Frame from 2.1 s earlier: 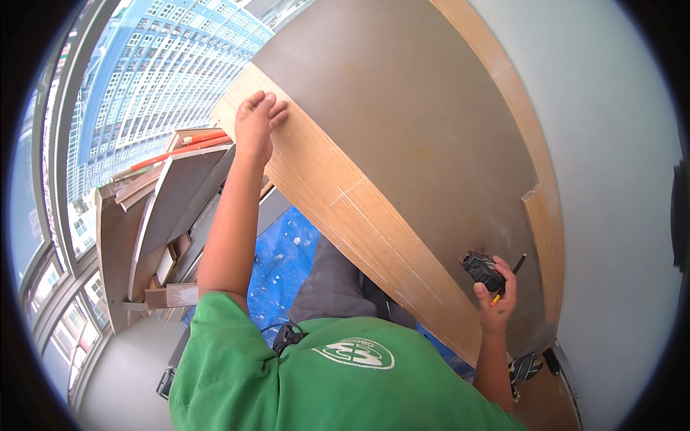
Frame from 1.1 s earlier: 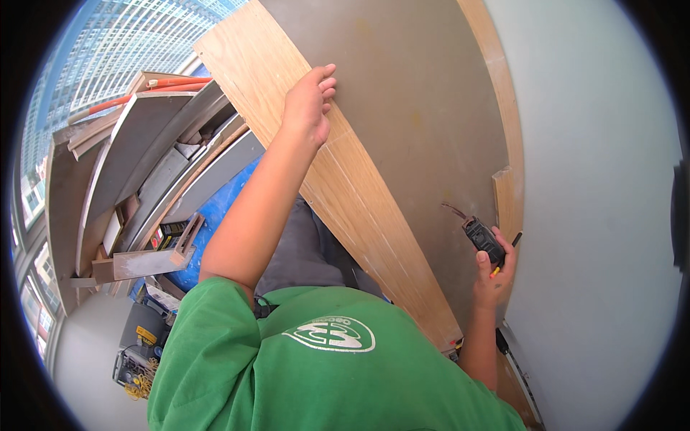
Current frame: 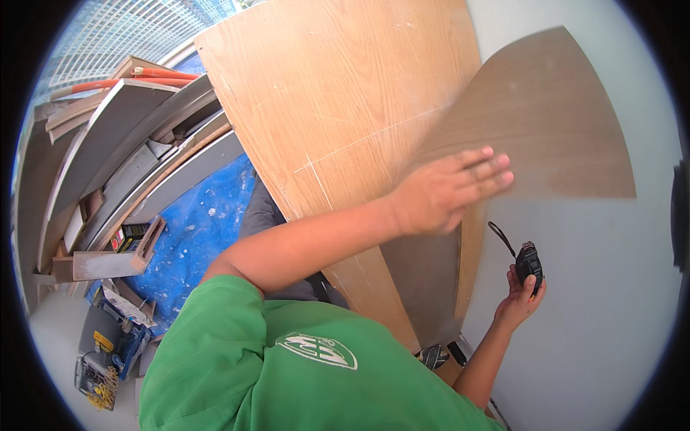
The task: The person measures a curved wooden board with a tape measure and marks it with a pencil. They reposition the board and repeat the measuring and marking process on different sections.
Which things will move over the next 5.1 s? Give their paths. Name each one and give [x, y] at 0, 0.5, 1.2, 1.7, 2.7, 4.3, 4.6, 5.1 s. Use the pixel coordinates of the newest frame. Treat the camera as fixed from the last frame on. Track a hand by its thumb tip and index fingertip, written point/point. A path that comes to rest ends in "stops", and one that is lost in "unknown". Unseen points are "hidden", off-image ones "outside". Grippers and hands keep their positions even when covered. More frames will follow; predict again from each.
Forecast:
grey-brown flexible laminate sheet: [507, 145] [530, 226] [524, 235] [528, 230] [405, 141] [393, 142] [391, 131] [391, 131]
black tape measure: [528, 266] hidden hidden hidden [512, 251] [367, 9] [349, 7] outside
left hand: [462, 200]/[508, 175] [501, 300]/[532, 296] [497, 313]/[528, 311] [491, 304]/[520, 306] [350, 104]/[347, 83] [285, 9]/outside [320, 25]/[315, 2] outside
right hand: [534, 276]/[536, 268] [535, 286]/[534, 276] [516, 285]/[516, 278] [507, 281]/[509, 275] [516, 258]/[522, 255] [365, 25]/outside [343, 15]/outside outside

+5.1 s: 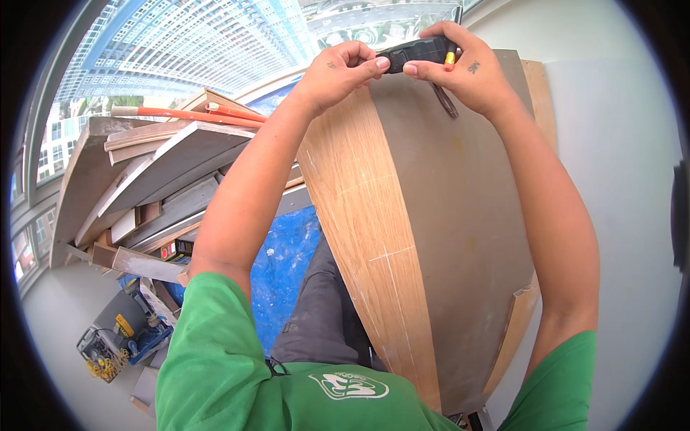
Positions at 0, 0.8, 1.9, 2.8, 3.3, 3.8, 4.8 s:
black tape measure: [418, 55] [508, 57] [530, 70] [514, 84] stops
black pencil with eraser: [454, 38] [540, 55] [555, 67] [547, 77] [529, 63] [468, 78] [468, 87]
left hand: [384, 63]/[378, 68] [361, 68]/[360, 61] [366, 72]/[372, 63] [375, 74]/[370, 64] stops
right hand: [408, 69]/[426, 43] [501, 65]/[516, 56] [523, 77]/[533, 64] [517, 86]/[530, 64] [537, 53]/[516, 40] [436, 80]/[435, 69] [427, 82]/[432, 79]

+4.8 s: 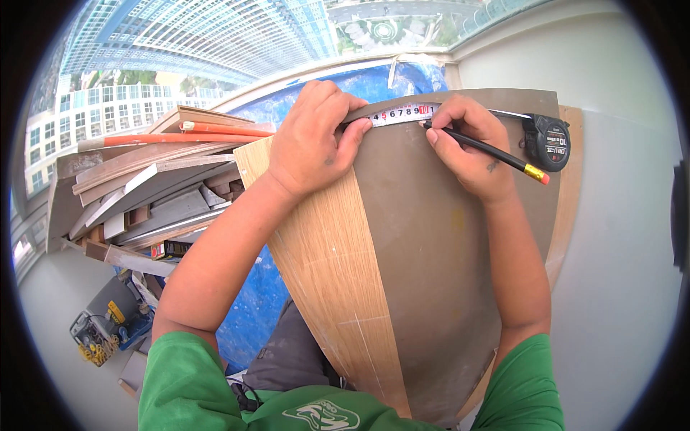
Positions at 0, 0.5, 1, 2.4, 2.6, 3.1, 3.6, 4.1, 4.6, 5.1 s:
black pencil with eraser: [487, 150] [484, 155] [476, 164] [470, 165] [471, 168] [466, 172] [470, 171] [480, 154] [477, 164] [471, 166]
right hand: [432, 134]/[440, 131] [427, 137]/[435, 130] [423, 138]/[433, 137] [422, 138]/[430, 134] [421, 138]/[430, 135] [421, 141]/[429, 138] [420, 141]/[430, 137] [423, 140]/[431, 137] [423, 138]/[430, 135] [420, 137]/[426, 133]

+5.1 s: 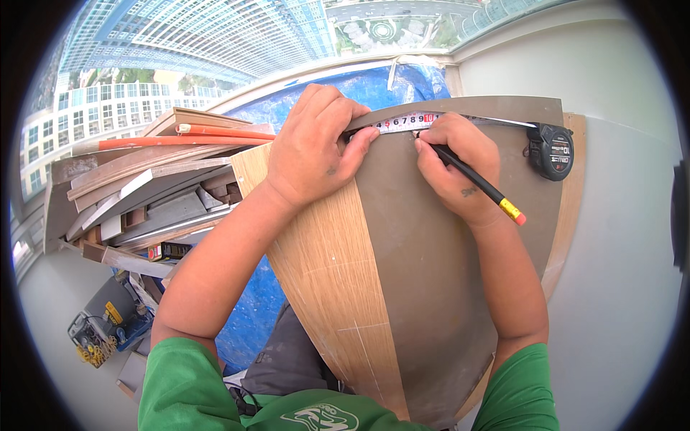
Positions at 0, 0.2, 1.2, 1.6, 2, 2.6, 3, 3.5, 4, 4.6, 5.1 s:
black tape measure: [551, 151] [551, 151] [510, 327] [496, 355] [499, 358] [515, 328] [512, 329] [510, 331] [513, 330] [512, 329] [508, 347]
black pencil with eraser: [474, 176] [488, 169] [562, 275] [500, 362] [500, 361] [525, 321] [523, 329] [522, 333] [531, 328] [533, 326] [426, 375]
right hand: [422, 145]/[428, 142] [441, 148]/[448, 144] [542, 250]/[565, 222] [492, 351]/[499, 344] [497, 348]/[505, 347] [516, 310]/[525, 304] [513, 314]/[524, 307] [508, 316]/[524, 309] [509, 315]/[532, 294] [510, 310]/[533, 291] [410, 363]/[427, 364]

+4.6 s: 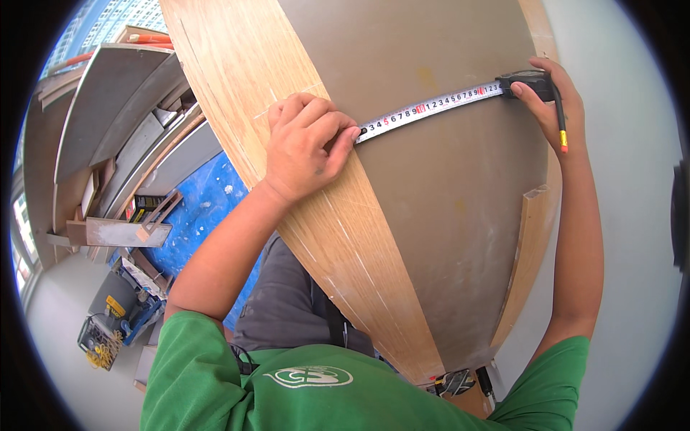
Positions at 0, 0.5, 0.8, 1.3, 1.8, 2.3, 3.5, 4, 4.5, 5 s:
grey-brown flexible laminate sheet: [440, 135] [440, 135] [440, 135] [446, 117] [438, 112] [438, 116] [447, 126] [429, 140] stops
black tape measure: [527, 86] [531, 87] [531, 85] [529, 86] [530, 86] [530, 87] [520, 89] [515, 88] stops
black pencil with eraser: [560, 110] [427, 211] [437, 230] [397, 130] [414, 125] [427, 123] [411, 121] [403, 118] [496, 143] [524, 121]
left hand: [350, 129]/[348, 130] [352, 131]/[347, 118] [349, 127]/[326, 109] [349, 112]/[330, 105] [330, 113]/[332, 107] [317, 106]/[330, 105] [336, 111]/[342, 103] [360, 134]/[346, 104] [356, 136]/[339, 106] [355, 135]/[337, 107]
right hand: [514, 84]/[532, 63] [395, 196]/[420, 181] [416, 196]/[426, 183] [406, 120]/[395, 119] [415, 113]/[409, 112] [421, 110]/[419, 111] [416, 114]/[410, 119] [402, 113]/[402, 116] [480, 105]/[491, 90] [510, 110]/[524, 85]

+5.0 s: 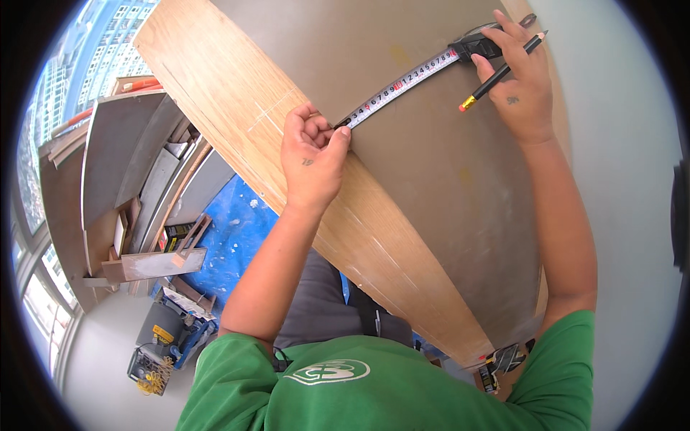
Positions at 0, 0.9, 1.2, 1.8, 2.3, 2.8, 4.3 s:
black pencil with eraser: [501, 72] [523, 117] [466, 110] [495, 120] [523, 62] [519, 57] [516, 63]
right hand: [485, 66]/[489, 36] [481, 98]/[471, 72] [416, 105]/[409, 96] [450, 83]/[446, 67] [463, 40]/[490, 11] [463, 41]/[491, 15] [455, 41]/[484, 9]

